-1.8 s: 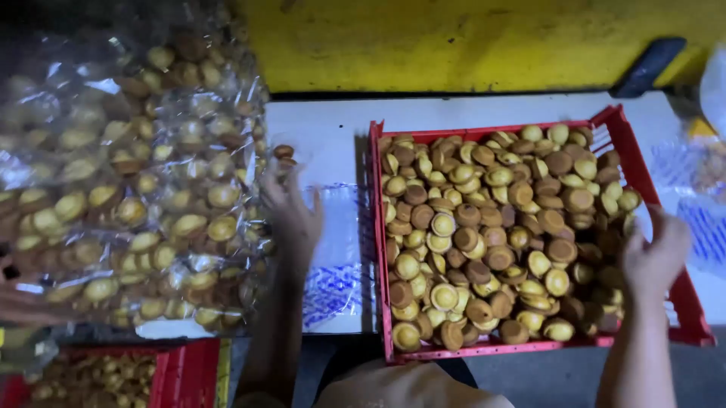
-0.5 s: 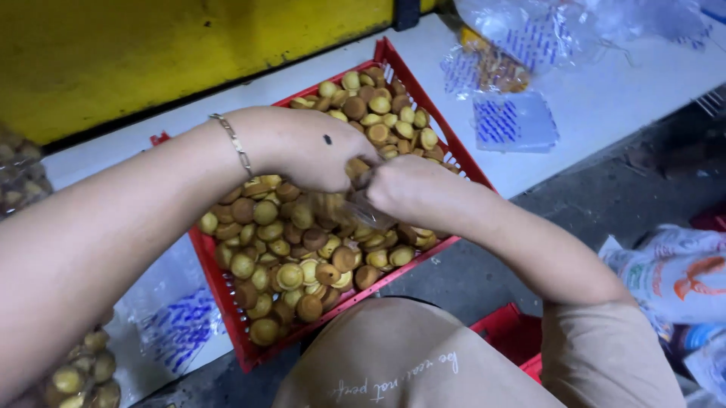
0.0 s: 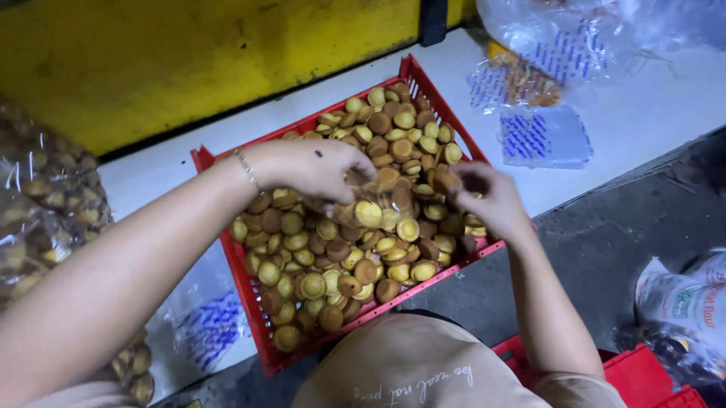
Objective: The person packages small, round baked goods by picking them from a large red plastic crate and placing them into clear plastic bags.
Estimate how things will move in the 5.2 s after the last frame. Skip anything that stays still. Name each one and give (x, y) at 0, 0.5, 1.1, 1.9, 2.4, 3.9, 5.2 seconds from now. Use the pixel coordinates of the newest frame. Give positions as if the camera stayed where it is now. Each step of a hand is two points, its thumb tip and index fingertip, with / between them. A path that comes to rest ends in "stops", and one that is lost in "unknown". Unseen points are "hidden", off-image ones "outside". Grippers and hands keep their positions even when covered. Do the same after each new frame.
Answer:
clear plastic bag: (377, 204) (341, 230) outside outside outside hidden hidden
clear plastic bag: hidden hidden hidden hidden hidden (264, 289) (376, 273)
left hand: (345, 197)/(372, 185) (307, 196)/(325, 188) outside (121, 386)/(73, 401) (114, 381)/(75, 392) (248, 274)/(264, 271) (332, 276)/(352, 259)
right hand: (457, 194)/(452, 166) (352, 231)/(366, 222) (312, 269)/(313, 269) (99, 164)/(119, 155) (50, 164)/(72, 143) (270, 270)/(271, 256) (455, 172)/(456, 151)

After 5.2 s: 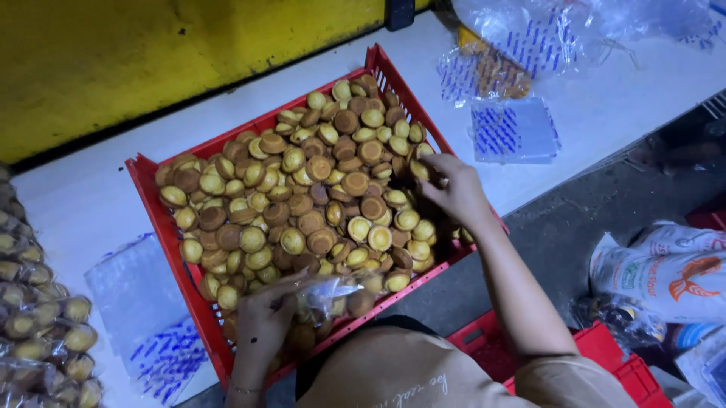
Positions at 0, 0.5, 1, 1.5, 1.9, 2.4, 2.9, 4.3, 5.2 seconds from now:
clear plastic bag: (338, 295) (321, 317) (309, 304) (322, 295) (334, 286) (329, 280) (270, 285) hidden hidden
handful of round cookies: (420, 170) (369, 202) (358, 160) (311, 260) (327, 282) (327, 283) hidden hidden hidden
left hand: (291, 302)/(312, 281) (262, 317)/(288, 305) (272, 295)/(301, 273) (339, 319)/(361, 277) (303, 313)/(332, 258) (299, 305)/(324, 251) (253, 303)/(281, 250) (164, 309)/(166, 315) (256, 312)/(265, 292)
right hand: (419, 181)/(420, 158) (364, 211)/(367, 187) (352, 176)/(365, 135) (335, 294)/(338, 292) (399, 223)/(412, 211) (360, 241)/(353, 229) (277, 282)/(279, 280) (216, 311)/(216, 311) (329, 256)/(340, 260)

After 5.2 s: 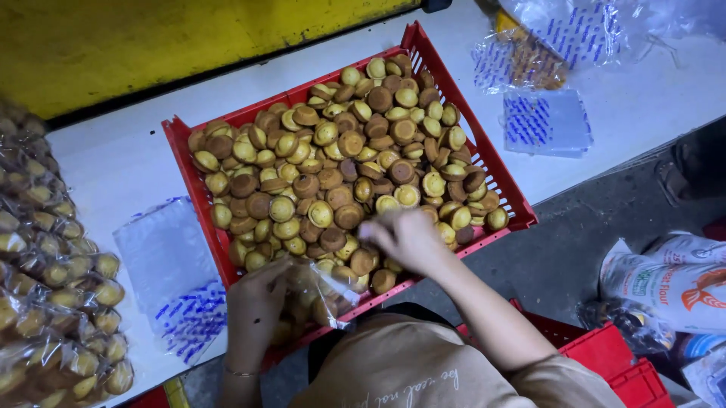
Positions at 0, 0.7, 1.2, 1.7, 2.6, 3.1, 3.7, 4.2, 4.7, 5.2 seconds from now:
clear plastic bag: (320, 292) (292, 312) (285, 320) (318, 302) (340, 304) (330, 288) (314, 278) (310, 250) (344, 240) (289, 248)
handful of round cookies: hidden (362, 211) (344, 215) (344, 213) (373, 169) (328, 151) (320, 197) (310, 250) (342, 237) (289, 248)
left hand: (282, 278)/(292, 260) (242, 291)/(265, 291) (246, 292)/(272, 296) (298, 284)/(317, 276) (309, 294)/(329, 281) (295, 276)/(321, 259) (288, 280)/(318, 238) (290, 270)/(308, 216) (322, 265)/(345, 207) (265, 249)/(293, 241)
right hand: (359, 228)/(366, 235) (367, 226)/(357, 204) (330, 225)/(345, 200) (344, 236)/(343, 189) (365, 188)/(375, 149) (323, 177)/(321, 132) (305, 290)/(320, 274) (318, 258)/(317, 255) (397, 213)/(404, 196) (307, 252)/(319, 232)

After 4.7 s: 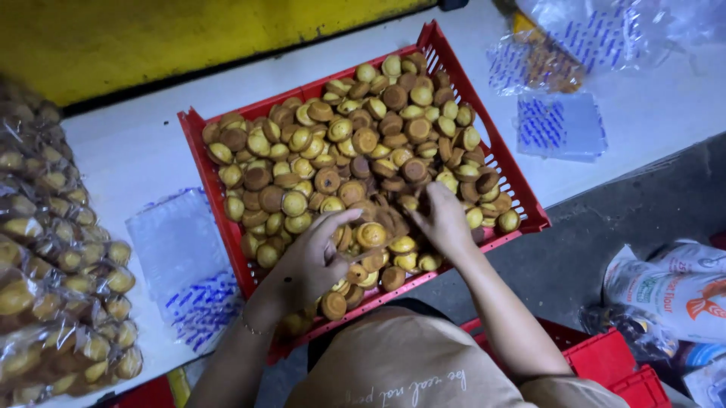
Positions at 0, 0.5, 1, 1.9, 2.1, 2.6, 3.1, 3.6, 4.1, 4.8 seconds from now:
clear plastic bag: (365, 240) (311, 247) (27, 214) hidden hidden hidden hidden hidden hidden hidden
clear plastic bag: hidden hidden hidden (180, 273) (190, 270) (348, 268) (318, 280) (287, 293) (303, 315) (349, 260)
handful of round cookies: (363, 238) (311, 247) (27, 214) hidden hidden hidden hidden hidden hidden hidden
handful of round cookies: hidden hidden hidden hidden hidden hidden hidden (369, 138) (316, 98) (415, 115)
left hand: (343, 265)/(367, 208) (287, 246)/(315, 240) outside (185, 255)/(181, 257) (181, 267)/(188, 263) (327, 280)/(327, 289) (270, 283)/(288, 268) (235, 283)/(252, 280) (258, 296)/(274, 303) (326, 248)/(346, 238)
right hand: (413, 214)/(421, 198) (328, 251)/(340, 232) (308, 257)/(301, 244) (181, 282)/(153, 257) (203, 255)/(181, 247) (358, 233)/(370, 252) (392, 170)/(387, 148) (362, 141)/(371, 124) (309, 106)/(320, 91) (415, 136)/(415, 93)

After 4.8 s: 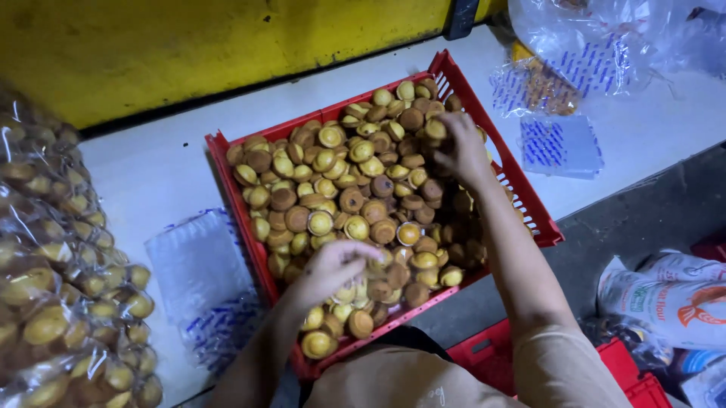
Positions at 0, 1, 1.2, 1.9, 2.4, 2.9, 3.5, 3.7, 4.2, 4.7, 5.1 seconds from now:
clear plastic bag: (383, 275) (371, 245) (362, 248) (277, 262) outside hidden hidden hidden hidden hidden hidden
clear plastic bag: hidden hidden hidden hidden hidden hidden (372, 305) (399, 310) (327, 282) (315, 312) (306, 317)
handful of round cookies: (436, 136) (371, 242) (359, 243) (280, 260) outside hidden hidden hidden hidden hidden hidden
handful of round cookies: hidden hidden hidden hidden hidden hidden hidden hidden hidden (356, 145) (318, 149)
left hand: (360, 265)/(380, 254) (357, 267)/(379, 219) (349, 267)/(375, 221) (244, 253)/(275, 241) outside (238, 293)/(225, 282) (352, 287)/(358, 285) (374, 273)/(366, 274) (293, 280)/(297, 273) (252, 312)/(279, 298) (250, 310)/(278, 304)
right hand: (435, 156)/(436, 116) (396, 235)/(395, 240) (383, 251)/(383, 260) (295, 256)/(299, 241) (345, 265)/(340, 254) (351, 272)/(345, 264) (375, 286)/(371, 278) (391, 274)/(394, 293) (393, 227)/(372, 231) (356, 158)/(362, 138) (322, 167)/(321, 131)

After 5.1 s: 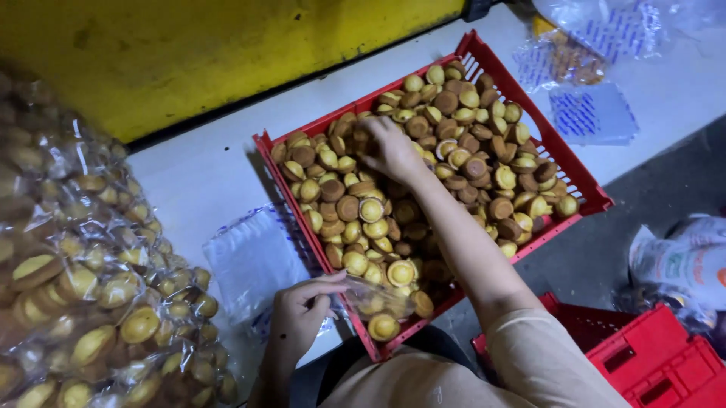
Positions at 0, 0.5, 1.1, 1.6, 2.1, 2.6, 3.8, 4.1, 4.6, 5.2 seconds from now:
clear plastic bag: (379, 298) (444, 266) (475, 262) (438, 254) (397, 242) (357, 285) hidden hidden hidden hidden
clear plastic bag: hidden hidden hidden hidden hidden hidden hidden (437, 281) (423, 285) (399, 306)
handful of round cookies: (363, 138) (480, 159) (458, 199) (433, 246) (391, 248) (357, 287) hidden hidden hidden hidden
left hand: (324, 295)/(349, 288) (408, 263)/(424, 239) (456, 272)/(460, 227) (431, 267)/(433, 217) (374, 271)/(387, 215) (341, 279)/(351, 261) (273, 269)/(272, 278) (425, 268)/(427, 268) (394, 286)/(395, 265) (350, 308)/(368, 295)
right hand: (367, 156)/(365, 120) (476, 176)/(484, 140) (463, 244)/(464, 225) (447, 254)/(439, 258) (425, 197)/(420, 185) (369, 286)/(368, 268) (415, 275)/(405, 260) (439, 265)/(437, 260) (474, 243)/(455, 246) (446, 202)/(448, 184)

